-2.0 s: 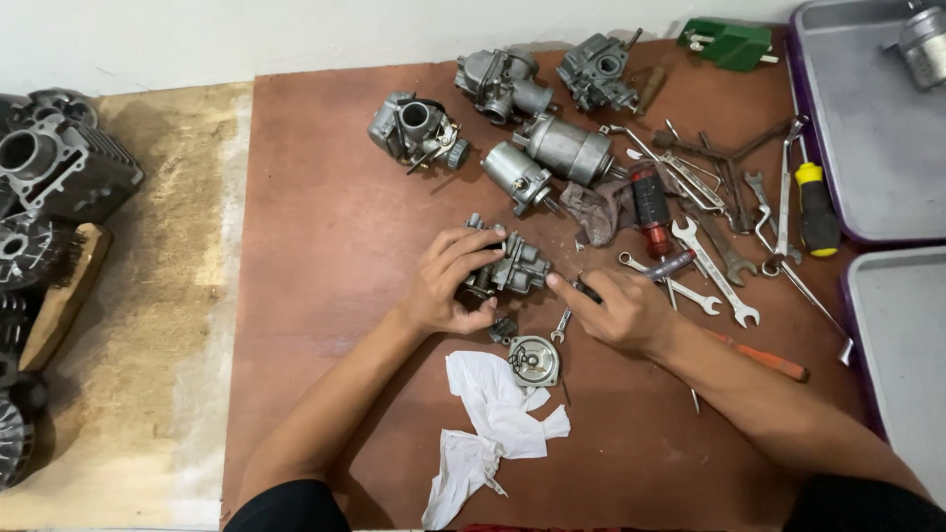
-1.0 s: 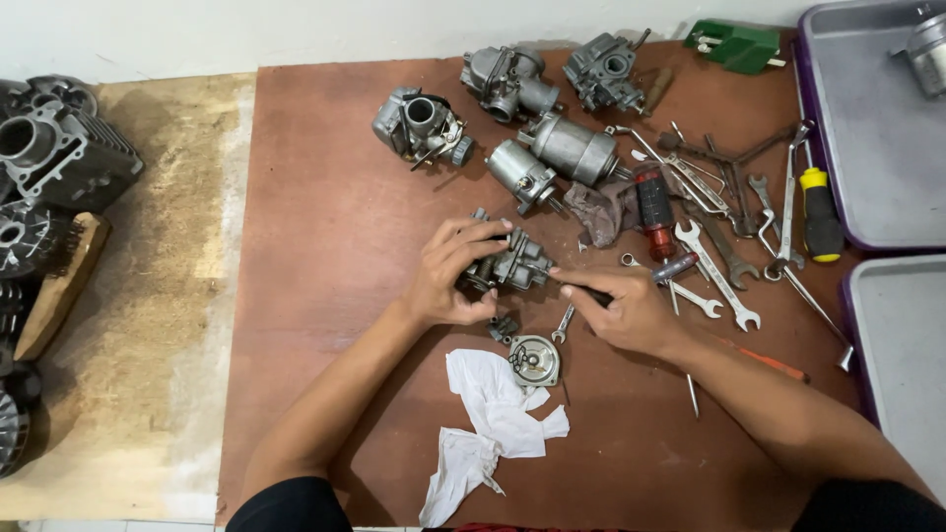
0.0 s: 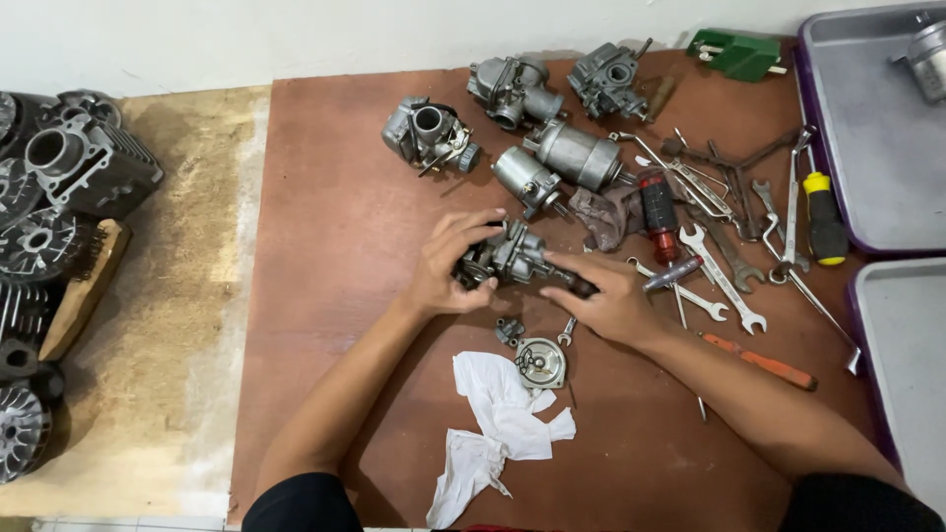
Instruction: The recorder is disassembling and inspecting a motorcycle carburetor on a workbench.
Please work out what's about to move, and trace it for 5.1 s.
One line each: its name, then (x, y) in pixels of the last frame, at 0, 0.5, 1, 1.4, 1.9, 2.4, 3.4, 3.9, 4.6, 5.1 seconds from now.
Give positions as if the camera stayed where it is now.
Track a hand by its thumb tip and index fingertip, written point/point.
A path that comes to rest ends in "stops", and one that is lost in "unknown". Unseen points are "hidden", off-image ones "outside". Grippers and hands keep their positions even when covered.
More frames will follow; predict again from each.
dark-handled screwdriver: (569, 278) (557, 270) (555, 271) (562, 275) (564, 259) (574, 266) (584, 292) (583, 294) (587, 291) (597, 286)
left hand: (505, 279)/(504, 229) (494, 293)/(489, 209) (495, 285)/(493, 220) (498, 293)/(494, 223) (501, 301)/(488, 215) stops
right hand: (549, 288)/(549, 258) (542, 272)/(540, 255) (542, 272)/(542, 257) (538, 287)/(548, 270) (544, 273)/(545, 265) (564, 278)/(566, 254) (576, 294)/(574, 283) (576, 295)/(571, 284) (565, 317)/(573, 277) (586, 297)/(594, 276)

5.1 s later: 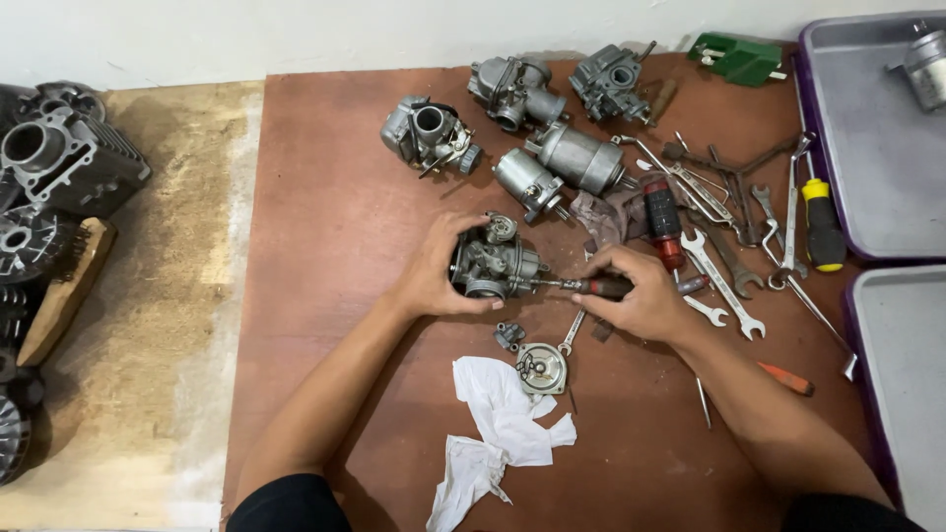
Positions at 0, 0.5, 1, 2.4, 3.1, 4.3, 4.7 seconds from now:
right hand: (577, 298)/(585, 276) (574, 293)/(575, 281) (568, 316)/(573, 277) (569, 294)/(554, 281) (560, 298)/(560, 281) (566, 282)/(563, 266) (565, 285)/(563, 267)

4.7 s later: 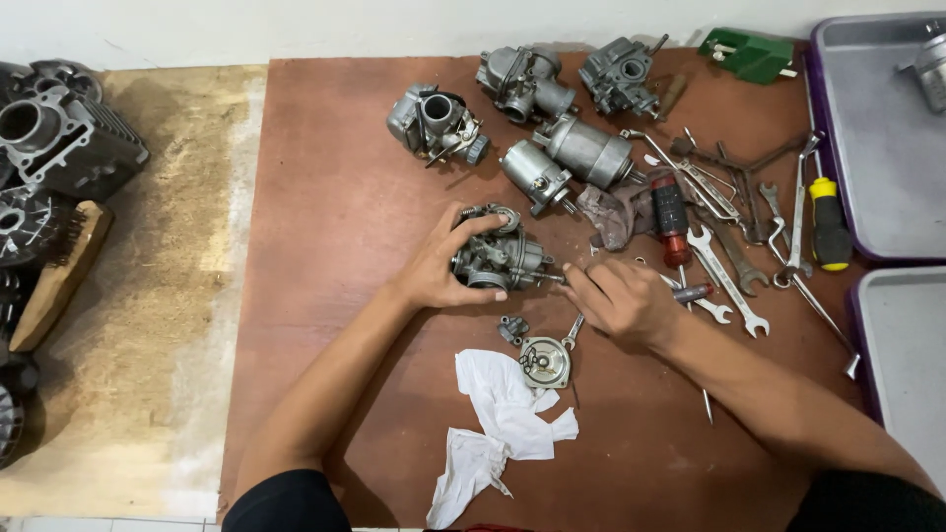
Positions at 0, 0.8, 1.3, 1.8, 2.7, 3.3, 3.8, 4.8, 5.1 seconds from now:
dark-handled screwdriver: (576, 282) (576, 288) (576, 284) (578, 283) (575, 244) (580, 245) (570, 251) (575, 244) (564, 249)
left hand: (504, 298)/(503, 219) (503, 301)/(502, 221) (501, 302)/(502, 220) (502, 300)/(503, 219) (496, 301)/(498, 232) (492, 291)/(494, 253) (501, 295)/(494, 234) (485, 262)/(494, 203) (488, 296)/(488, 193)
right hand: (572, 282)/(570, 264) (563, 290)/(565, 279) (563, 297)/(561, 283) (564, 297)/(559, 290) (537, 274)/(564, 255) (531, 275)/(567, 254) (535, 284)/(556, 246) (522, 276)/(566, 254) (517, 283)/(555, 262)

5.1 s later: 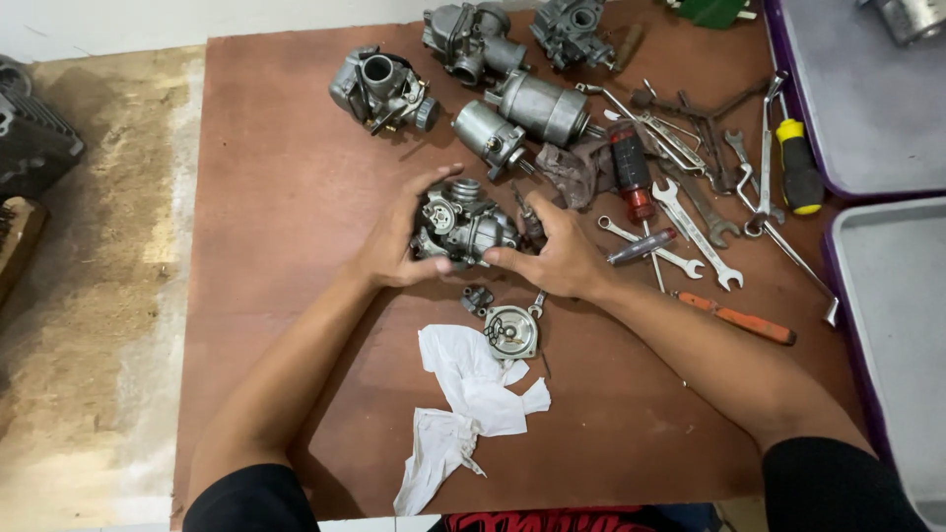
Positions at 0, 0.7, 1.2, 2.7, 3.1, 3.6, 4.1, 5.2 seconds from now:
dark-handled screwdriver: (529, 219) (526, 207) (529, 200) (553, 253) (553, 256) (551, 254) (552, 247) (560, 244)
left hand: (454, 270)/(447, 165) (467, 275)/(455, 166) (459, 249)/(452, 156) (465, 260)/(458, 168) (467, 263)/(460, 166) (471, 273)/(458, 165) (474, 269)/(455, 162) (480, 271)/(461, 166)
right hand: (484, 257)/(522, 233) (504, 227)/(525, 231) (506, 221)/(531, 221) (546, 257)/(546, 242) (546, 257)/(547, 244) (550, 253)/(554, 241) (550, 247)/(547, 236) (555, 243)/(555, 235)

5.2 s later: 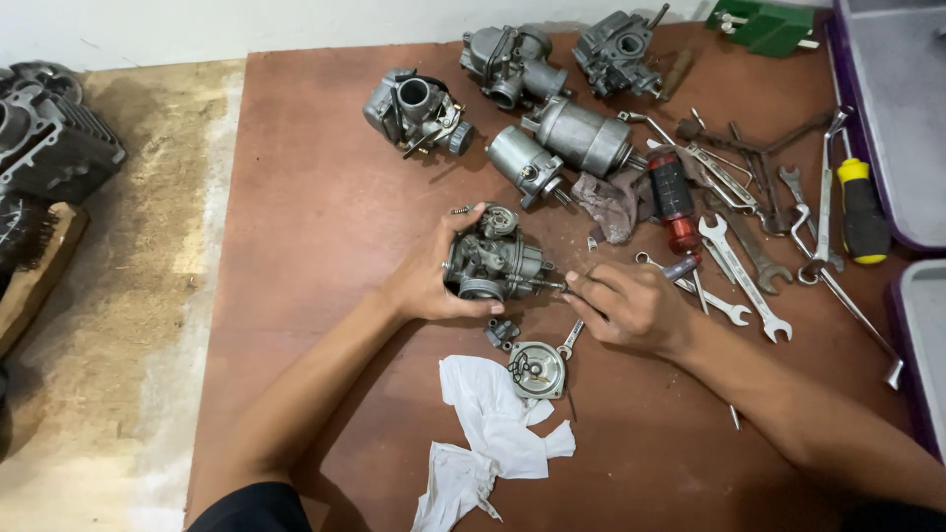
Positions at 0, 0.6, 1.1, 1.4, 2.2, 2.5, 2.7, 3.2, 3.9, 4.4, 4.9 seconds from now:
dark-handled screwdriver: (578, 291) (582, 294) (611, 265) (561, 281) (575, 253) (574, 238) (570, 239) (595, 281) (580, 313) (582, 314) (573, 308)
left hand: (495, 311)/(481, 207) (495, 313)/(482, 210) (497, 311)/(481, 203) (482, 280)/(482, 195) (450, 267)/(476, 190) (462, 258)/(480, 213) (467, 272)/(469, 182) (480, 280)/(476, 200) (481, 281)/(476, 199) (482, 281)/(477, 199) (468, 274)/(474, 189)
right hand: (573, 290)/(573, 282) (572, 302)/(578, 292) (570, 296)/(602, 258) (532, 290)/(563, 265) (524, 302)/(564, 252) (531, 299)/(566, 244) (525, 295)/(560, 244) (587, 287)/(581, 268) (576, 314)/(574, 301) stops

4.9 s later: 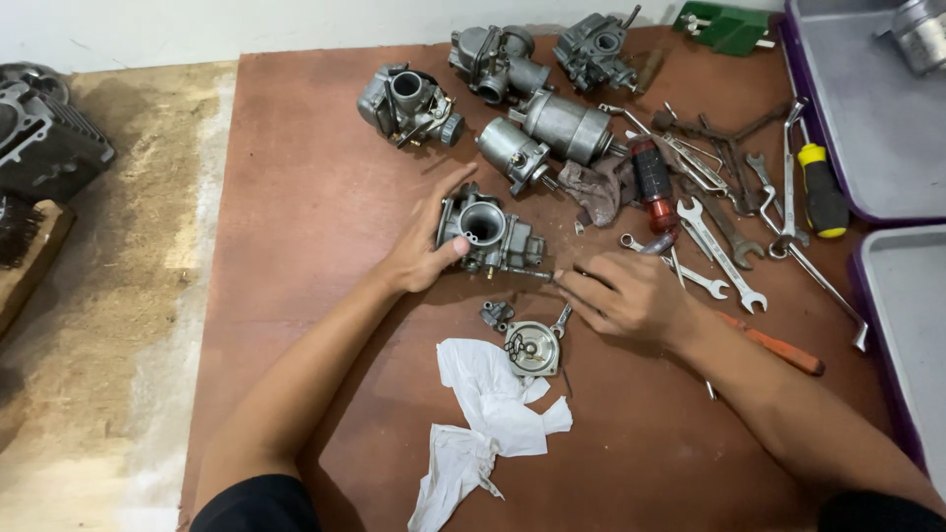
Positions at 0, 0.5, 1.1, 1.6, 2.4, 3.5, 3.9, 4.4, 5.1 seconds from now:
dark-handled screwdriver: (569, 281) (564, 291) (572, 274) (570, 271) (571, 278) (569, 273) (568, 280) (579, 280) (613, 237)
left hand: (468, 249)/(470, 170) (472, 238)/(478, 181) (480, 233)/(483, 166) (474, 231)/(481, 175) (474, 233)/(479, 180) (475, 230)/(484, 176) (478, 230)/(486, 178) (478, 231)/(484, 180) (472, 235)/(487, 182)
right hand: (568, 287)/(567, 280) (564, 301)/(558, 291) (585, 284)/(557, 275) (576, 277)/(548, 265) (558, 286)/(548, 274) (578, 270)/(558, 266) (563, 274)/(552, 266) (553, 285)/(552, 276) (603, 250)/(601, 230)

